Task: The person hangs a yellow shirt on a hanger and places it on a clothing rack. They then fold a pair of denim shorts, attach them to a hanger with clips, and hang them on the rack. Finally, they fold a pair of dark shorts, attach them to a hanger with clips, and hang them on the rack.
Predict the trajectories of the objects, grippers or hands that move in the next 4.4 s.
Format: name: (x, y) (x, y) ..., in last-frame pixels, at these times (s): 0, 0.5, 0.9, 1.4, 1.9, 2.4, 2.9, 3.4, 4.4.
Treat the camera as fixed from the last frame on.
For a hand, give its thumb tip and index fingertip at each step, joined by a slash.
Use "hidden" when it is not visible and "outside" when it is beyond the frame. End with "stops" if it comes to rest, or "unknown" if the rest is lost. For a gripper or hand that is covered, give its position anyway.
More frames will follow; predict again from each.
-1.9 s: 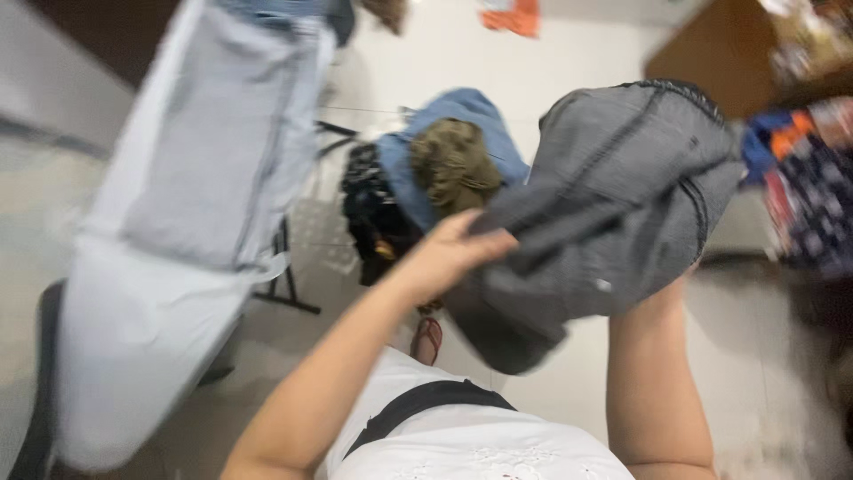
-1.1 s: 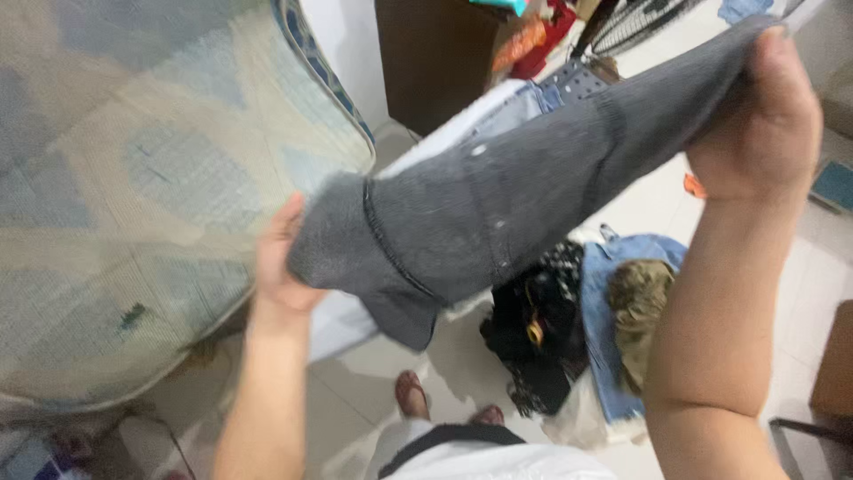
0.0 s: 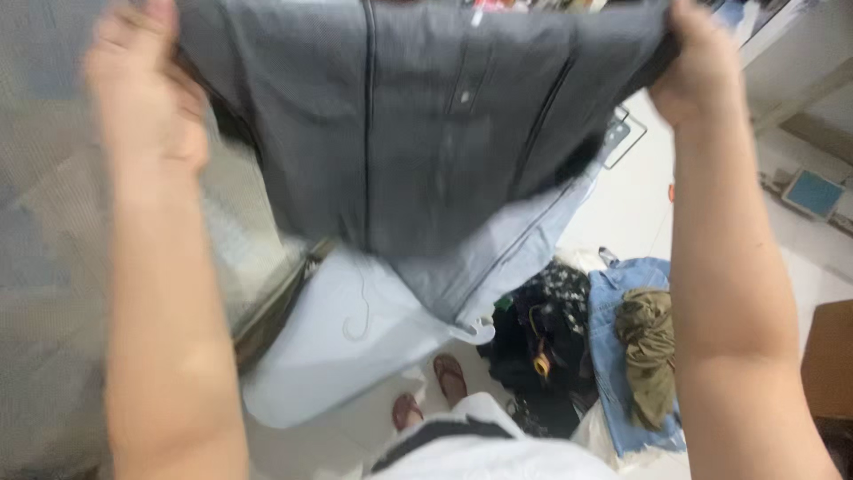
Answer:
gray buttoned top with black sleeves: (433, 120) (399, 253) (404, 276) stops
white plastic hanger: hidden hidden hidden hidden hidden hidden hidden outside (355, 215)
left hand: (151, 16)/(149, 32) (306, 352)/(301, 337) (206, 383)/(213, 382) outside outside outside outside outside (323, 218)/(324, 219)
right hand: outside (522, 262)/(518, 250) (428, 224)/(422, 205) outside unknown

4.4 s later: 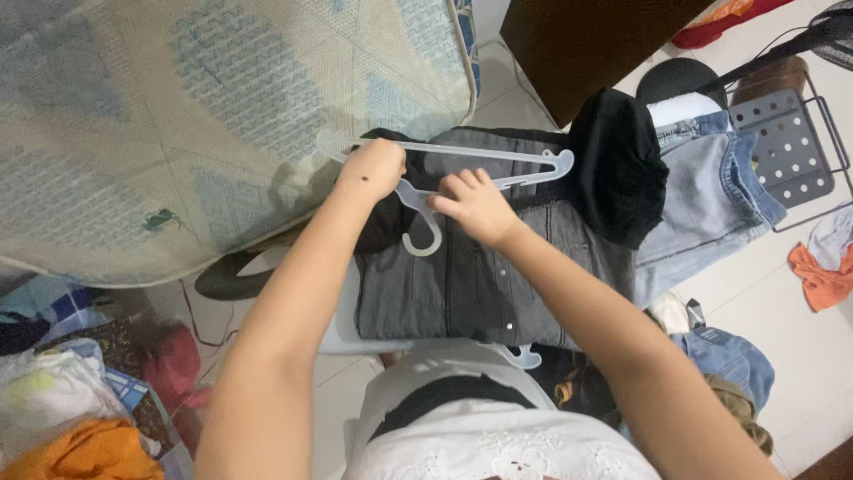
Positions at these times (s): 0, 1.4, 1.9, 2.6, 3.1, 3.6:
gray buttoned top with black sleeves: (486, 260) (507, 230) (505, 235) (497, 259) (495, 248) (489, 220)
white plastic hanger: (433, 180) (483, 219) (496, 237) (487, 164) (497, 168) (509, 264)
left hand: (398, 170)/(398, 170) (440, 109)/(448, 99) (463, 152)/(447, 144) (465, 161)/(473, 190) (470, 191)/(471, 209) (521, 274)/(507, 268)
right hand: (446, 208)/(433, 203) (511, 238)/(492, 233) (511, 257)/(502, 247) (583, 183)/(651, 150) (552, 189)/(528, 189) (513, 226)/(501, 220)

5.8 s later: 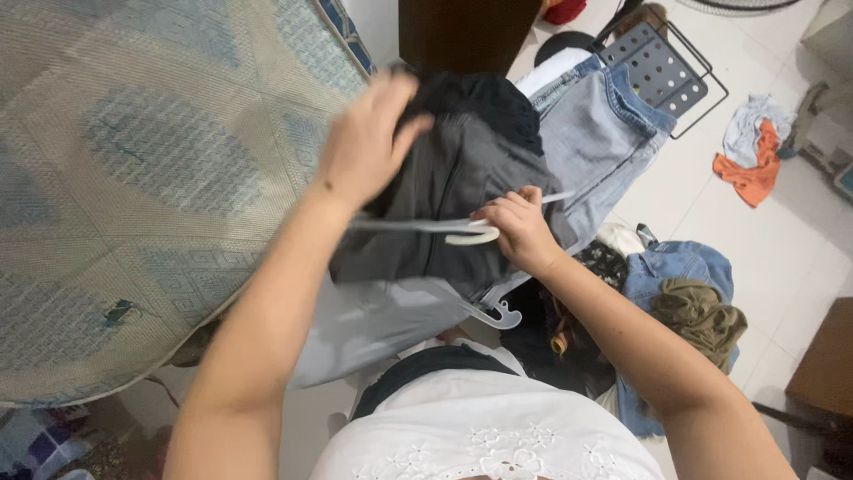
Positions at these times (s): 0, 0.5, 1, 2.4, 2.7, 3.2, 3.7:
gray buttoned top with black sleeves: (446, 187) (422, 190) (406, 92) (360, 81) (249, 29) (114, 149) (99, 306)
white plastic hanger: (460, 224) (424, 122) outside outside outside outside outside
left hand: (420, 122)/(403, 90) (228, 61)/(213, 76) (267, 64)/(265, 69) outside outside outside outside
right hand: (485, 226)/(476, 219) (460, 126)/(463, 111) outside outside outside (222, 146)/(212, 164) (163, 240)/(192, 250)

